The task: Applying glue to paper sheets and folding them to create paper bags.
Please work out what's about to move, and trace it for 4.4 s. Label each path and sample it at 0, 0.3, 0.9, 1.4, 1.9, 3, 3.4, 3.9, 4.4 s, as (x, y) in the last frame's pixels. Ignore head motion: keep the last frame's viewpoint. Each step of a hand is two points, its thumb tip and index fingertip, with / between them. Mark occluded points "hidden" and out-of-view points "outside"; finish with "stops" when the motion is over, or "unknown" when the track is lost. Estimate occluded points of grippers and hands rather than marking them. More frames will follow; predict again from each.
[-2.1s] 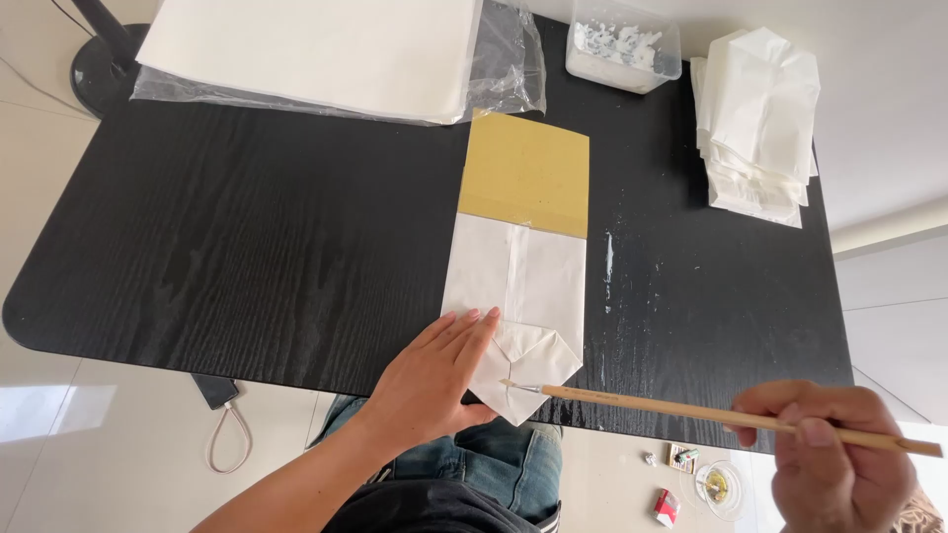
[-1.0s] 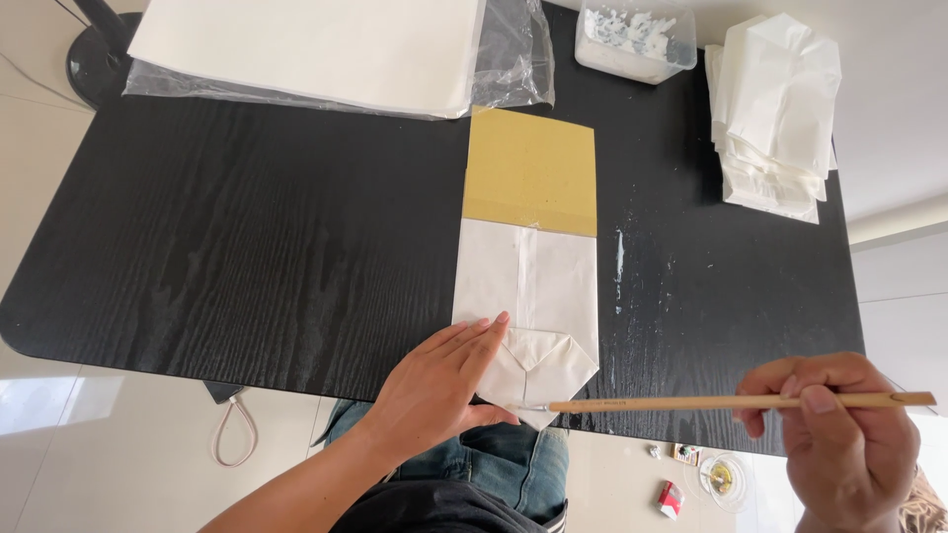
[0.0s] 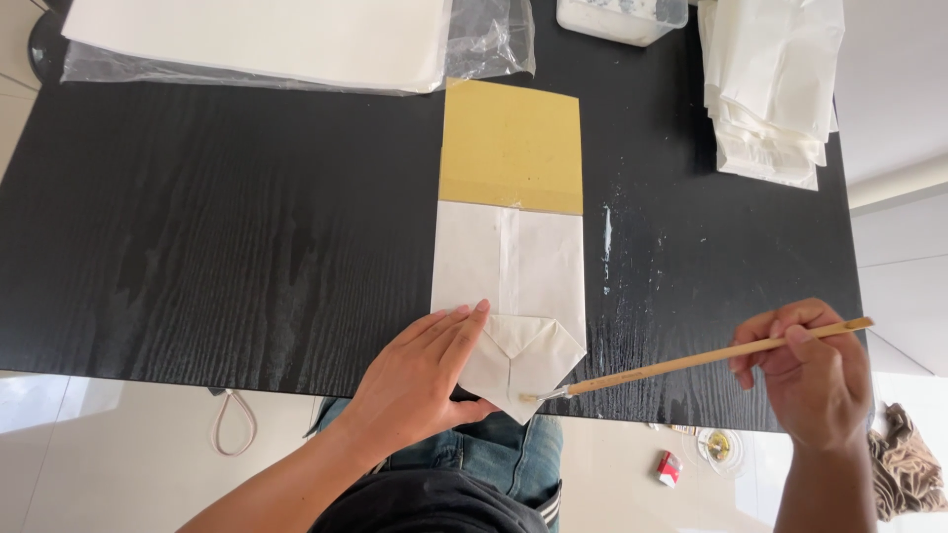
wooden glue brush: (696, 360) (711, 355) (626, 374) (709, 402) (690, 410) (697, 435) (809, 229) (703, 25) (682, 44)
left hand: (493, 411)/(486, 311) (503, 413)/(490, 306) (487, 409)/(470, 316) (491, 413)/(471, 317) (494, 412)/(473, 318) (496, 414)/(472, 318) (502, 388)/(478, 295) (508, 366)/(497, 245) (492, 349)/(494, 344)
right hand: (789, 335)/(772, 344) (812, 333)/(792, 346) (723, 355)/(702, 360) (809, 399)/(790, 400) (789, 403)/(767, 412) (798, 426)/(782, 430) (901, 276)/(875, 261) (717, 40)/(703, 30) (702, 167)/(792, 147)

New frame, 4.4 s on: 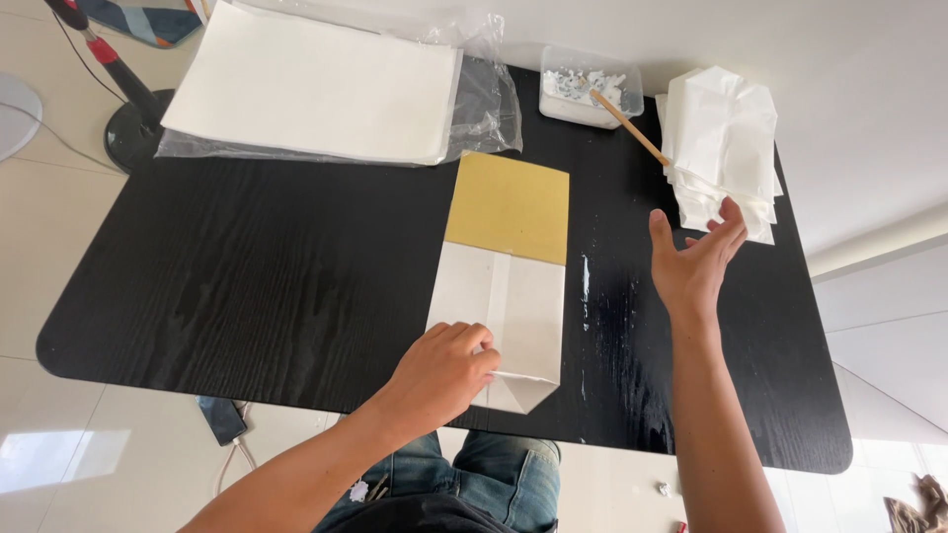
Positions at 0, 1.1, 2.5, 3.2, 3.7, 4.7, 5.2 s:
folded white paper bag: (499, 323) (479, 340) (484, 416) (459, 455) (501, 445) hidden hidden
yellow cardboard template: (507, 227) (498, 241) (481, 317) (523, 344) (556, 339) (507, 273) (450, 277)
left hand: (485, 377)/(487, 372) (443, 411)/(478, 388) (474, 354)/(423, 300) (455, 403)/(461, 428) (490, 458)/(498, 444) unknown
right hand: (655, 219)/(726, 203) (495, 195)/(533, 178) (477, 262)/(507, 238) (602, 242)/(640, 293) (636, 219)/(676, 277) (537, 160)/(565, 195) (454, 187)/(481, 171)

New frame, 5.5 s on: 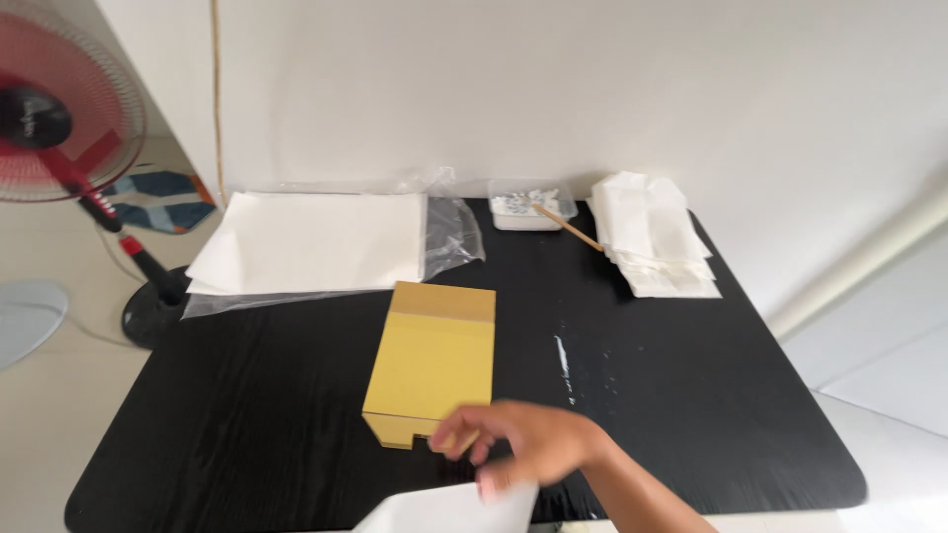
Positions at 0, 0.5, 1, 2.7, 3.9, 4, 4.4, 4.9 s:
folded white paper bag: hidden outside outside (648, 216) stops
yellow cardboard template: (434, 363) (434, 363) (434, 363) (434, 363) (475, 390) (473, 369) stops
right hand: (483, 482)/(436, 444) outside (574, 521)/(566, 518) (644, 187)/(669, 169) (475, 385)/(522, 325) (458, 403)/(500, 346) (464, 402)/(501, 360) (461, 405)/(500, 364)

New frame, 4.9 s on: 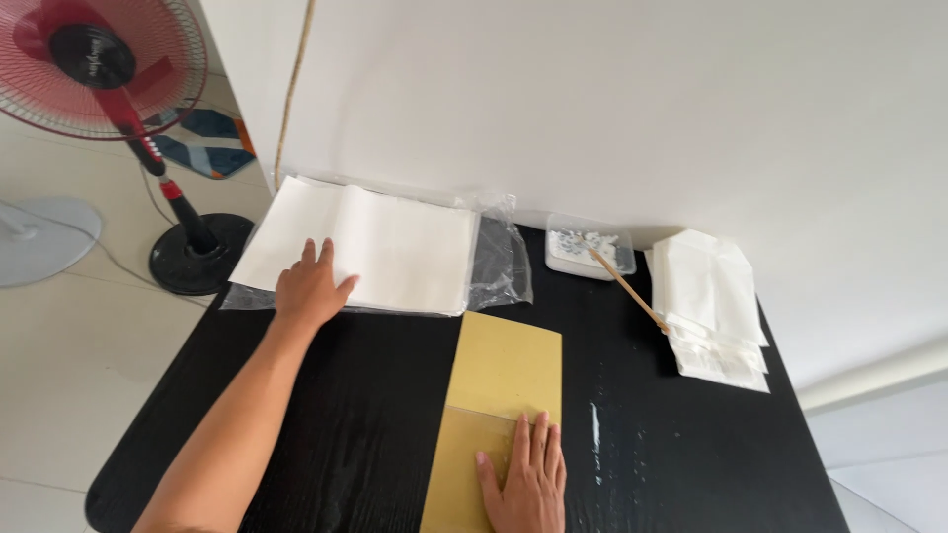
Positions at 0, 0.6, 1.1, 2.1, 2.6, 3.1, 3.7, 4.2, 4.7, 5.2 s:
yellow cardboard template: (501, 419) (506, 451) (522, 459) (515, 413) (531, 392) (501, 390) (488, 385) (480, 389) (482, 397) (464, 403)
white paper sheet: (363, 246) (343, 249) (349, 517) outside outside outside outside outside (415, 517) (398, 500)
left hand: (356, 277)/(327, 241) (304, 272)/(306, 275) (249, 396)/(262, 407) (264, 469)/(298, 436) (356, 470)/(375, 465) (452, 423)/(472, 416) (359, 523)/(383, 490) (304, 476)/(310, 509) (381, 432)/(356, 392) (399, 404)/(392, 376)
right hand: (480, 452)/(525, 415) outside/(496, 521) outside/(513, 522) outside/(545, 529) (596, 525)/(599, 503) (503, 532)/(507, 509) (471, 527)/(482, 486) (456, 528)/(472, 485) (476, 532)/(480, 500) outside/(460, 509)

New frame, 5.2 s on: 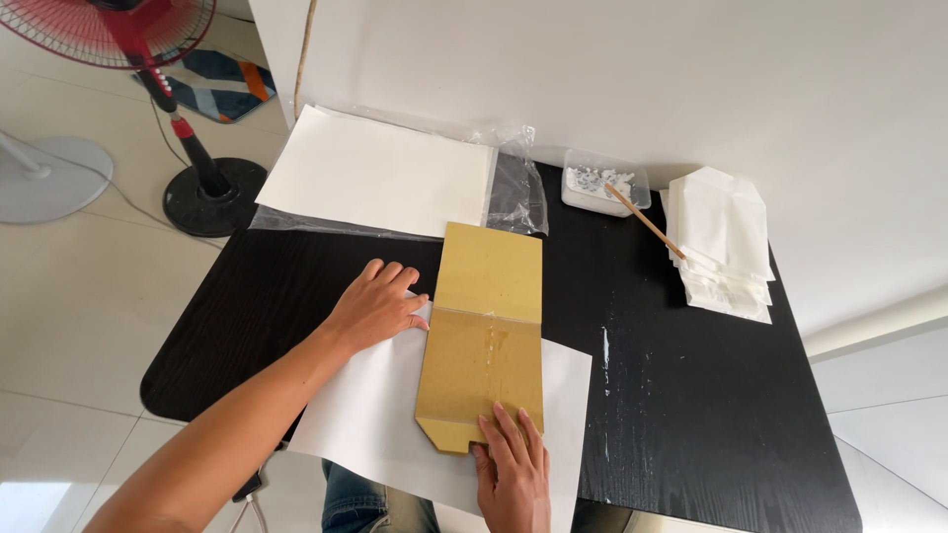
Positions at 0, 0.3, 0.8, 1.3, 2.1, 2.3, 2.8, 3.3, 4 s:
white paper sheet: (422, 415) (419, 413) (415, 415) (412, 424) (414, 436) (415, 434) (411, 423) (406, 419) (403, 418)
left hand: (425, 327)/(418, 301) (426, 317)/(421, 297) (408, 347)/(394, 314) (425, 356)/(406, 315) (395, 377)/(396, 354) (375, 358)/(381, 329) (375, 337)/(390, 323) stops
right hand: (477, 448)/(482, 419) (482, 439)/(485, 412) (475, 439)/(484, 409) (482, 437)/(523, 404) (469, 448)/(520, 397) (472, 450)/(510, 400) (505, 440)/(498, 427) stops

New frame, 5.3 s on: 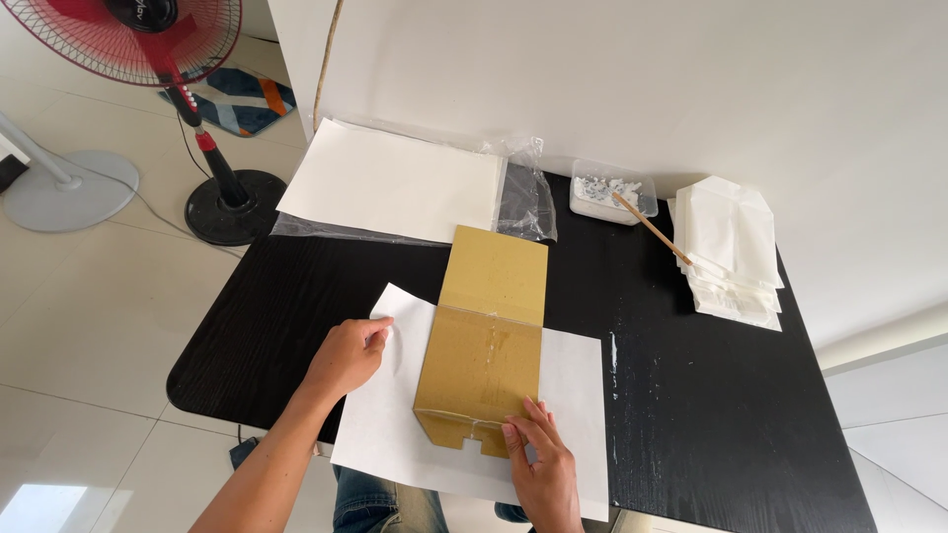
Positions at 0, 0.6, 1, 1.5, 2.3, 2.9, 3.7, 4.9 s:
yellow cardboard template: (487, 336) (501, 328) stops
white paper sheet: (412, 415) (453, 412) (453, 415) (451, 423) (452, 419) (450, 423) (457, 398) (452, 420)
left hand: (382, 332)/(390, 321) (436, 335)/(431, 300) (461, 367)/(449, 322) (474, 364)/(454, 318) (471, 371)/(452, 325) (474, 363)/(453, 319) (443, 472)/(457, 404) (472, 387)/(465, 330)
right hand: (508, 432)/(504, 421) (498, 447)/(510, 417) (498, 446)/(510, 416) (497, 449)/(511, 413) (500, 453)/(496, 439) (501, 456)/(497, 443) (506, 459)/(503, 437) (503, 464)/(503, 447)

